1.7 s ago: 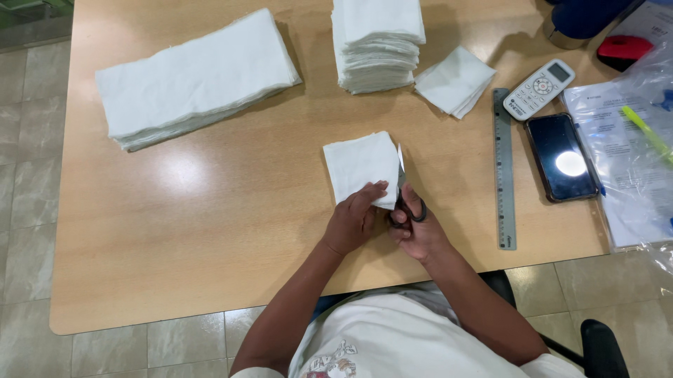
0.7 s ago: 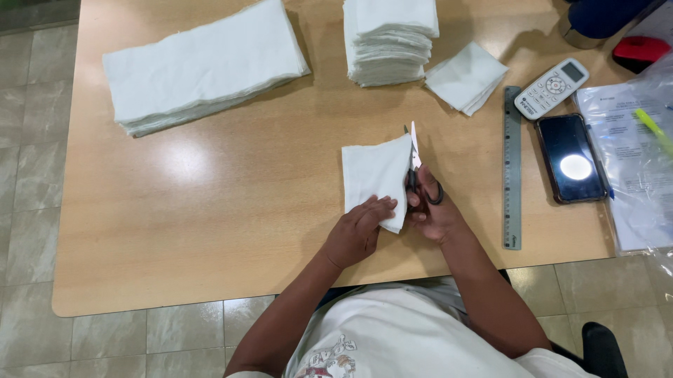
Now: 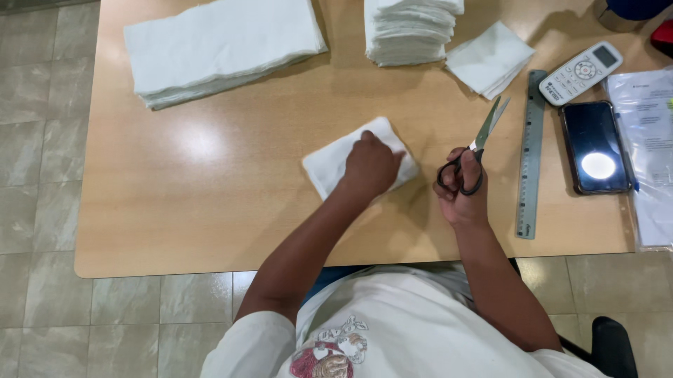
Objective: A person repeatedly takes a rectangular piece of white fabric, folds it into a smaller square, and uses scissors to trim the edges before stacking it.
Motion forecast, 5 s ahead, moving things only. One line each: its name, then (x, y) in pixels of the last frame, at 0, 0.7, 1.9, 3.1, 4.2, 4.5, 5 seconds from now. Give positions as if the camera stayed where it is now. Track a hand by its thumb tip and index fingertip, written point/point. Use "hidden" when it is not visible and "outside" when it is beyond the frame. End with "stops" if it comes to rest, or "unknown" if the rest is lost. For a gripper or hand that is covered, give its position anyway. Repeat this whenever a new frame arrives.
black-handled scissors: (475, 147) (461, 148) (411, 190) (408, 178) (413, 173) (412, 176) (411, 168)
white fabric piece: (357, 163) (359, 126) (361, 122) (361, 121) (364, 114) stops
left hand: (408, 155)/(380, 155) (367, 171)/(371, 155) (387, 147)/(386, 148) (394, 153)/(386, 143) (389, 150)/(380, 144) (394, 152)/(396, 131) (393, 150)/(398, 140)
right hand: (470, 150)/(452, 157) (445, 158)/(436, 162) (411, 196)/(391, 209) (408, 180)/(389, 198) (415, 174)/(394, 190) (412, 175)/(393, 193) (407, 168)/(392, 189)

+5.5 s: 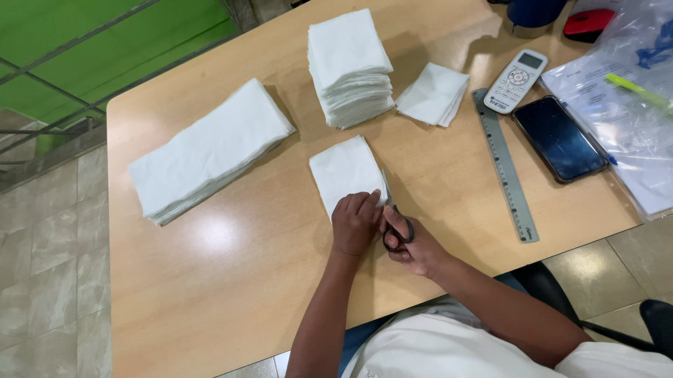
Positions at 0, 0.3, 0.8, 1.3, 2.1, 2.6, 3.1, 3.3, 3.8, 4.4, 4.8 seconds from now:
black-handled scissors: (390, 206) (392, 197) (394, 195) (398, 191) (407, 188) (420, 188) (387, 231) (421, 183) (446, 174) stops
white fabric piece: (348, 177) (354, 177) (357, 183) (365, 193) (375, 204) (379, 213) (377, 213) (383, 218) (390, 223) (388, 212) (366, 82)
left hand: (377, 202)/(377, 193) (378, 202)/(377, 195) (370, 214)/(373, 205) (370, 229)/(376, 221) (377, 241)/(381, 233) (407, 259)/(390, 233) (389, 228)/(398, 211) (384, 216)/(364, 198) (380, 213)/(363, 206) (373, 204)/(374, 190) (359, 87)/(342, 72)
right hand: (386, 205)/(382, 226) (393, 193)/(380, 217) (393, 195)/(385, 216) (397, 197)/(389, 220) (405, 191)/(395, 213) (395, 219)/(405, 209) (400, 261)/(400, 243) (429, 213)/(432, 182) (462, 191)/(463, 176) (404, 208)/(403, 203) (376, 71)/(393, 51)

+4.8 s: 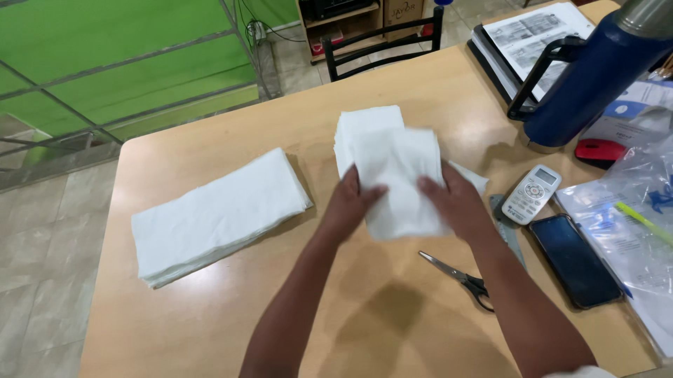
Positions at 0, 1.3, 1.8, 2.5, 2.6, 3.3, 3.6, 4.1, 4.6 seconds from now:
white fabric piece: (400, 183) (377, 139) (373, 139) (383, 143) stops
white fabric piece: (222, 214) (222, 214) (222, 214) (222, 214) (222, 214) (222, 214) (222, 214) (223, 226) (225, 229)
left hand: (392, 187)/(374, 164) (364, 156)/(342, 141) (391, 179)/(384, 156) (301, 232)/(282, 209) (307, 234)/(286, 215) (313, 220)/(307, 216) (306, 217)/(306, 218) (293, 214)/(293, 215) (260, 216)/(259, 215)
right hand: (412, 178)/(426, 156) (398, 144)/(409, 121) (378, 130)/(378, 109) (332, 247)/(329, 243) (329, 242)/(323, 238) (331, 211)/(326, 202) (331, 209)/(327, 202) (317, 209)/(314, 207) (314, 213)/(306, 208)

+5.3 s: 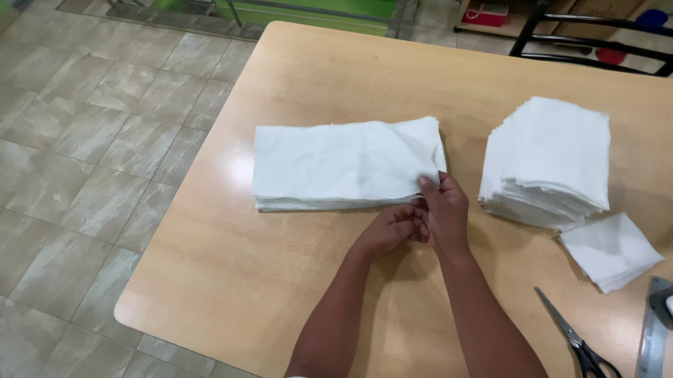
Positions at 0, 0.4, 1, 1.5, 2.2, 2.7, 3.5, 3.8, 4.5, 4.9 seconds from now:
white fabric piece: (349, 162) (443, 266) (463, 333) (488, 356) (470, 353) (479, 365) (439, 351) (440, 346) (438, 345) (437, 337)
left hand: (418, 223)/(428, 218) (380, 217)/(371, 197) (393, 317)/(360, 257) (400, 322)/(385, 282) (459, 310)/(456, 311) (450, 326)/(451, 301) (445, 336)/(443, 296) (445, 320)/(446, 286) (462, 343)/(465, 310) outside/(490, 329)
right hand: (423, 180)/(427, 174) (542, 309)/(549, 275) (526, 339)/(539, 333) (559, 367)/(567, 364) outside/(576, 371) outside/(574, 376) (509, 356)/(512, 338) (511, 330)/(516, 314) (508, 326)/(512, 308) (504, 333)/(506, 312)

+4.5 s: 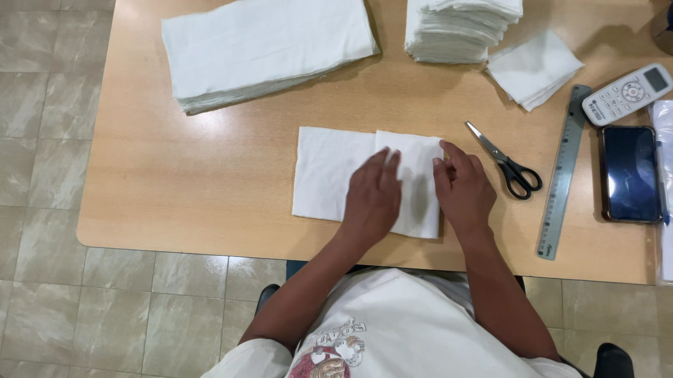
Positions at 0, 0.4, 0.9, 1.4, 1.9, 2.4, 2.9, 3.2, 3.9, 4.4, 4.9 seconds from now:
black-handled scissors: (503, 160) (503, 160) (503, 160) (503, 160) (503, 160) (503, 160) (507, 161) (509, 167) (467, 215) (449, 205) (463, 211)
white fabric piece: (368, 182) (369, 175) (372, 175) (408, 175) (410, 176) (410, 177) (387, 152) (384, 144) (388, 138) stops
left hand: (399, 183)/(396, 152) (436, 214)/(426, 168) (320, 168)/(289, 156) (410, 167)/(404, 149) (372, 168)/(374, 159) (407, 200)/(404, 167) (397, 179)/(384, 170) (403, 175)/(398, 150) (417, 170)/(412, 170) (420, 183)/(415, 170) (419, 190)/(415, 174)
right hand: (440, 160)/(444, 144) (437, 167)/(438, 149) (421, 173)/(426, 153) (432, 171)/(425, 153) (435, 174)/(446, 146) (453, 176)/(472, 149) (515, 187)/(515, 172) (508, 195)/(519, 176) (464, 239)/(448, 231) (464, 218)/(425, 223) (479, 224)/(433, 225)

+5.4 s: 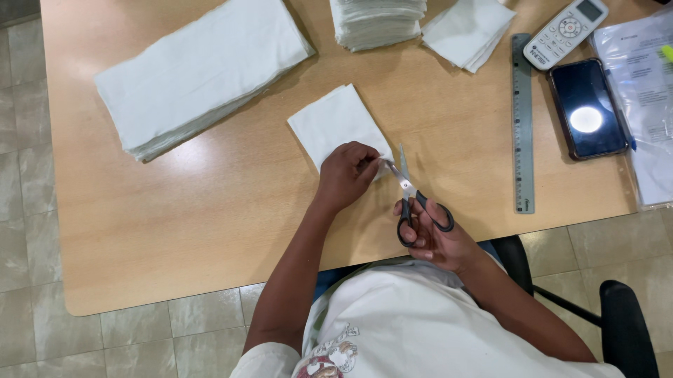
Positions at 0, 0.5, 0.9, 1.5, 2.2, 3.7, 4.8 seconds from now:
black-handled scissors: (408, 188) (411, 185) (405, 181) (403, 176) (402, 170) (414, 142) (454, 150)
white fabric piece: (340, 133) (341, 136) (345, 135) (354, 133) (359, 136) (373, 143) (339, 159)
left hand: (379, 162)/(376, 159) (382, 169)/(381, 155) (379, 168)/(384, 158) (385, 170)/(387, 161) (382, 171)/(383, 164) (380, 186)/(372, 187) (371, 170)/(369, 160)
right hand: (431, 197)/(397, 209) (432, 194)/(398, 204) (415, 194)/(395, 202) (406, 184)/(391, 194) (412, 172)/(386, 189) (417, 136)/(407, 161) (440, 157)/(431, 164)

